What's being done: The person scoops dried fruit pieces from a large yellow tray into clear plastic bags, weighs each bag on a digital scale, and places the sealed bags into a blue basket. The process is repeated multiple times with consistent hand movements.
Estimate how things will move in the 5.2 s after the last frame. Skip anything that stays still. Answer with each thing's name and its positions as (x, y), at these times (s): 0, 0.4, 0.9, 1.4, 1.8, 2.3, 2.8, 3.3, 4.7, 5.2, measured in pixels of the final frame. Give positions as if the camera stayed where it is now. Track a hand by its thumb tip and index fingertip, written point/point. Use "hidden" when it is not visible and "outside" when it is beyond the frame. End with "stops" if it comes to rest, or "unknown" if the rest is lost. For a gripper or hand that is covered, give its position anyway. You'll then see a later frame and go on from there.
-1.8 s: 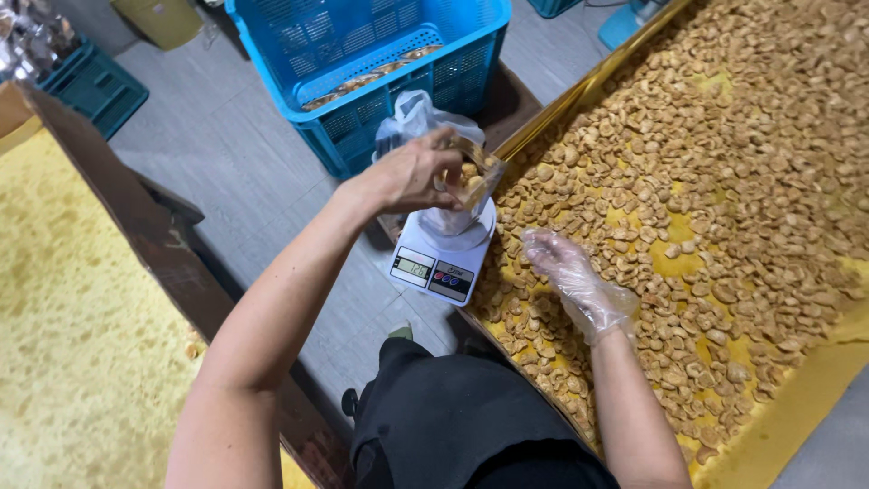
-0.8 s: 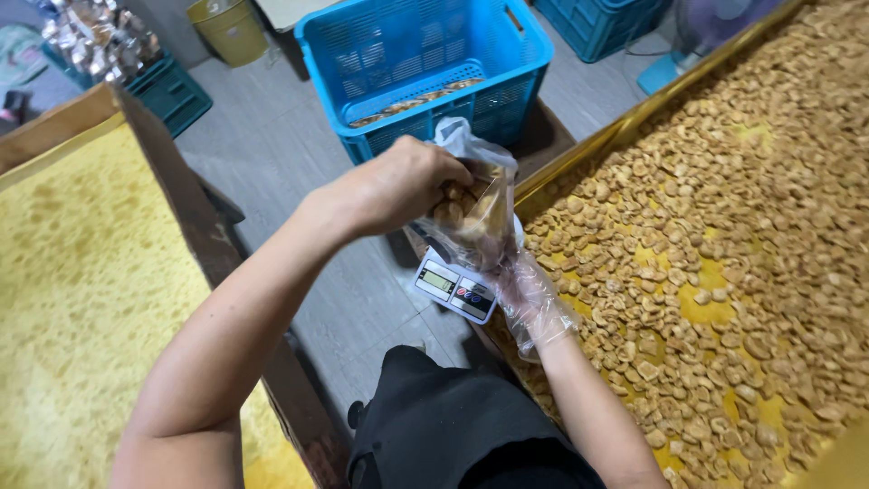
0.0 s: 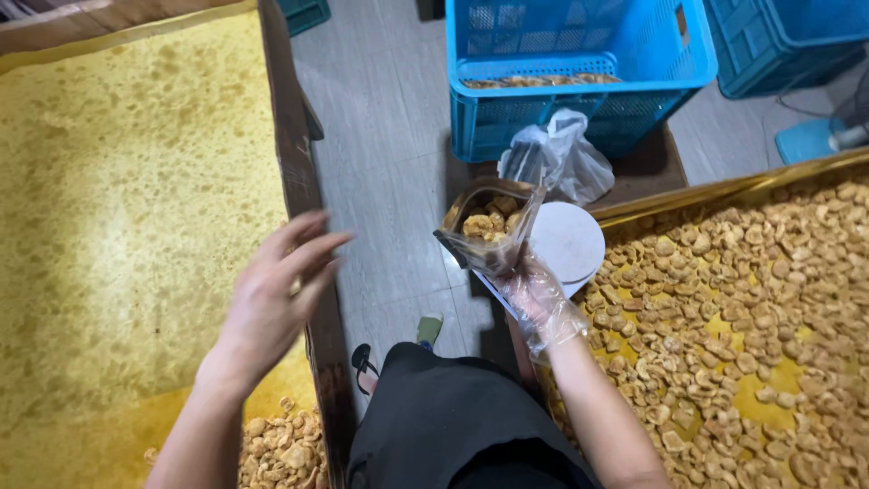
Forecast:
clear zip pouch of dried fruit: (492, 231) (487, 230) (470, 220) (482, 236) (514, 310) (523, 324) (528, 321) (534, 319) (531, 326) (530, 333)
left hand: (323, 283)/(330, 257) (447, 216)/(439, 210) (292, 360)/(263, 322) (481, 186)/(469, 181) (534, 255)/(542, 252) (551, 260)/(542, 254) (543, 272)/(533, 267) (547, 258)/(534, 249) (567, 265)/(558, 246) (537, 262)/(532, 240)
right hand: (519, 243)/(496, 237) (515, 251)/(499, 240) (511, 245)/(495, 235) (534, 270)/(524, 263) (557, 255)/(534, 237) (562, 259)/(557, 246) (572, 267)/(562, 231) (575, 265)/(566, 230) (600, 269)/(584, 271) (594, 270)/(577, 265)

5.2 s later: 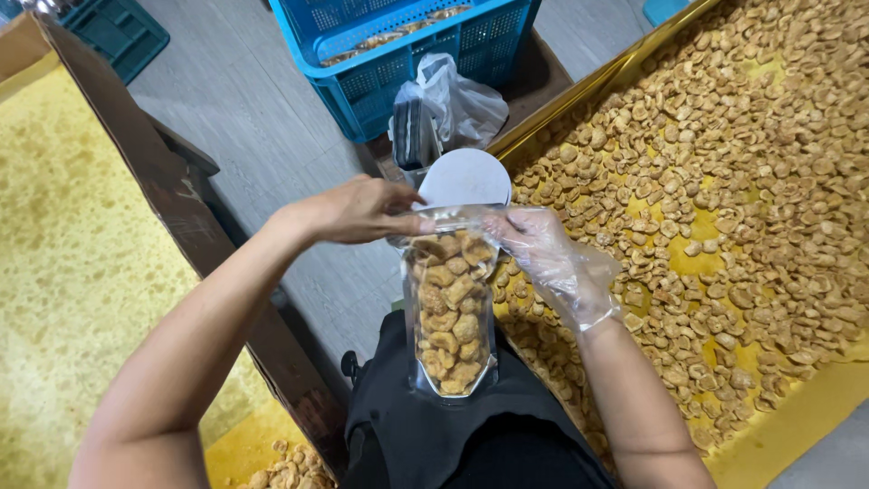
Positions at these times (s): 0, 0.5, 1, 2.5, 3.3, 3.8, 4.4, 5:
clear zip pouch of dried fruit: (451, 302) (378, 156) outside hidden hidden hidden hidden hidden
clear zip pouch with silver back: hidden hidden hidden hidden (338, 184) (327, 314) outside outside
left hand: (431, 232)/(424, 208) (350, 100)/(368, 93) outside (410, 205)/(403, 194) (324, 179)/(333, 170) (303, 275)/(310, 285) outside outside
right hand: (484, 220)/(471, 219) (543, 136)/(524, 139) (481, 159)/(477, 161) (484, 149)/(481, 153) (378, 156)/(371, 119) (259, 262)/(216, 243) (142, 474)/(131, 453) outside

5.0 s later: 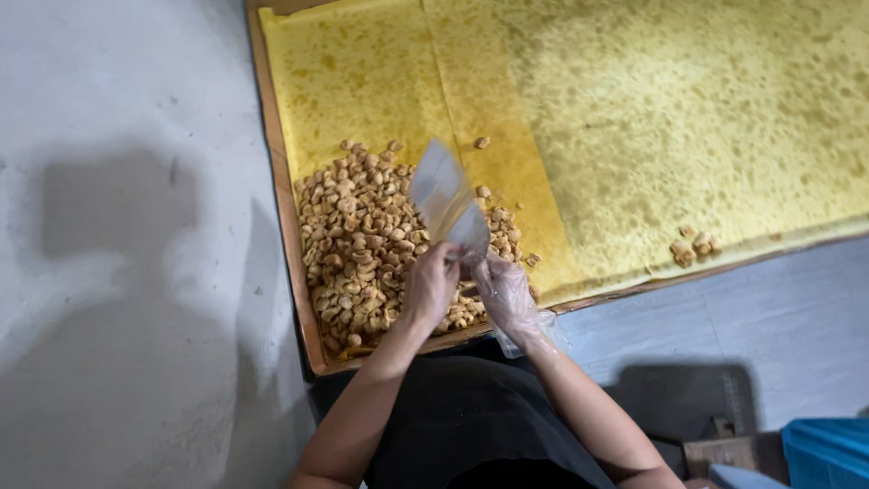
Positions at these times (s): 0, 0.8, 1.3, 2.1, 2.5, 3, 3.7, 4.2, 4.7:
clear zip pouch with silver back: (449, 204) (464, 212) (446, 239) (434, 251) (446, 240) (458, 222) (344, 237) (352, 289) (361, 288)
left hand: (453, 257)/(455, 257) (441, 247)/(428, 206) (362, 253)/(360, 232) (380, 235)/(381, 233) (382, 231)/(389, 233) (388, 233)/(393, 226) (327, 265)/(326, 215) (339, 328)/(336, 281) (349, 328)/(338, 280)
right hand: (477, 263)/(466, 265) (472, 216)/(467, 219) (504, 228)/(491, 216) (469, 257)/(463, 261) (493, 249)/(488, 246) (483, 221)/(480, 228) (365, 329)/(339, 282) (380, 292)/(367, 266) (379, 260)/(373, 219)

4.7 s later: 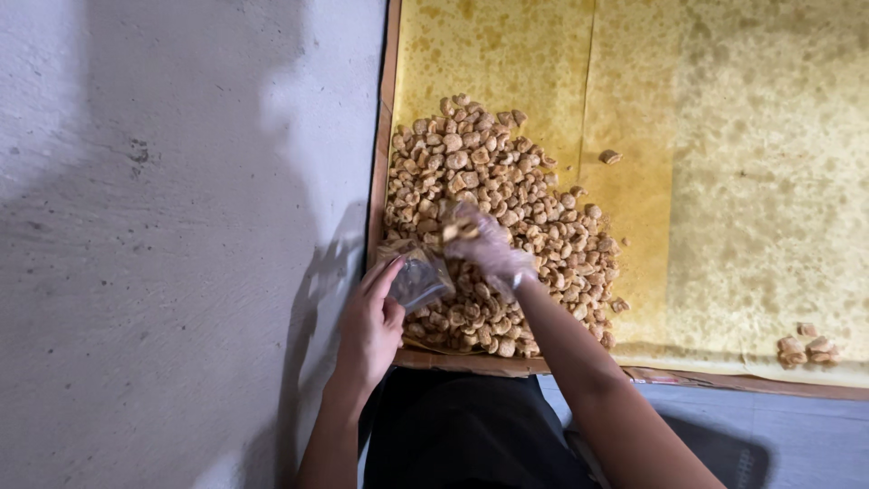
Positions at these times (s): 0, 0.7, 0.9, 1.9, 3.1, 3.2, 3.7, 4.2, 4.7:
clear zip pouch with silver back: (418, 276) (487, 238) (488, 240) (421, 282) (493, 261) (502, 251) (500, 249) (486, 244) (447, 266)
left hand: (393, 310)/(398, 260) (491, 262)/(469, 214) (493, 266)/(471, 219) (410, 305)/(406, 260) (500, 275)/(494, 233) (508, 278)/(497, 223) (505, 272)/(490, 227) (472, 266)/(482, 225) (431, 287)/(437, 238)
right hand: (441, 249)/(448, 203) (529, 216)/(534, 186) (520, 208)/(525, 189) (462, 270)/(500, 241) (564, 232)/(537, 198) (557, 226)/(544, 197) (557, 203)/(574, 185) (642, 222)/(641, 219) (582, 302)/(610, 305)

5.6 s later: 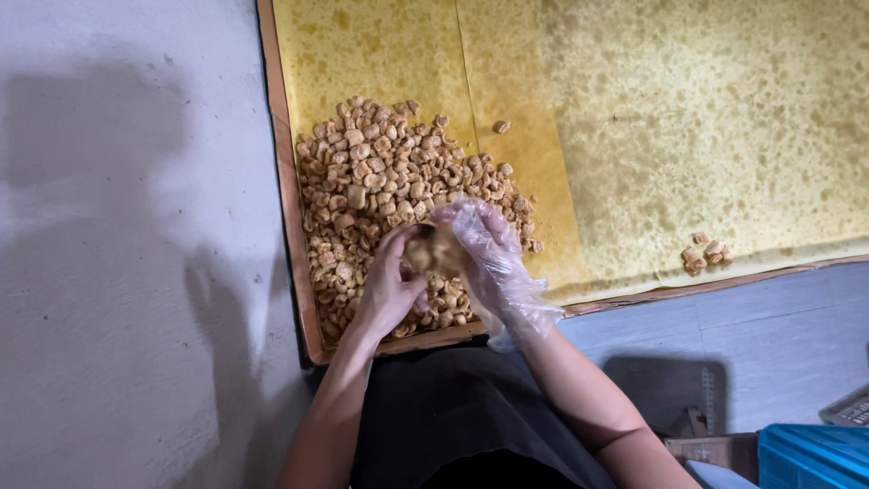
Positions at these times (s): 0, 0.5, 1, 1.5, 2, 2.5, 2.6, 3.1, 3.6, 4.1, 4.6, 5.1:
clear zip pouch with silver back: (432, 251) (413, 254) (388, 288) (393, 289) (416, 284) (438, 258) (439, 256) (411, 267) (396, 268) (501, 286) outside outside
left hand: (423, 279)/(415, 230) (404, 280)/(409, 241) (374, 312)/(377, 266) (379, 319)/(384, 267) (394, 306)/(406, 255) (429, 275)/(433, 231) (431, 279)/(437, 231) (403, 272)/(402, 231) (385, 278)/(388, 236) (478, 284)/(502, 257) outside outside
right hand: (463, 225)/(455, 202) (561, 207)/(566, 200) (520, 256)/(534, 225) (539, 270)/(539, 269) (509, 264)/(505, 262) (515, 223)/(497, 217) (490, 230)/(478, 221) (518, 236)/(519, 227) (541, 261)/(541, 251) (600, 351)/(602, 343) outside outside

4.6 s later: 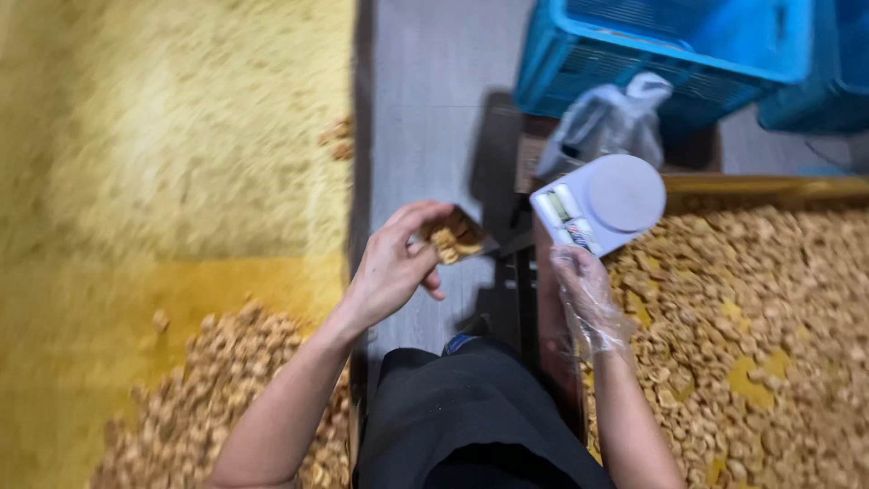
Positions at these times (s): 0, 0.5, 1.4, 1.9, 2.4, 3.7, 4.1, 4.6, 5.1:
clear zip pouch with silver back: (451, 236) (692, 159) (684, 183) (684, 182) (682, 180) (688, 161) (715, 172) (754, 201) (724, 190)
left hand: (429, 253)/(449, 215) (692, 132)/(714, 110) (714, 164)/(709, 163) (713, 164)/(730, 168) (711, 155)/(720, 165) (624, 193)/(673, 122) (702, 179)/(687, 163) (802, 153)/(763, 134) (771, 160)/(741, 144)
right hand: (557, 261)/(557, 252) (674, 307)/(680, 303) (672, 319)/(679, 314) (667, 319)/(673, 314) (665, 319)/(670, 314) (667, 308)/(665, 306) (642, 293)/(634, 291) (697, 262)/(691, 243) (690, 267)/(680, 247)

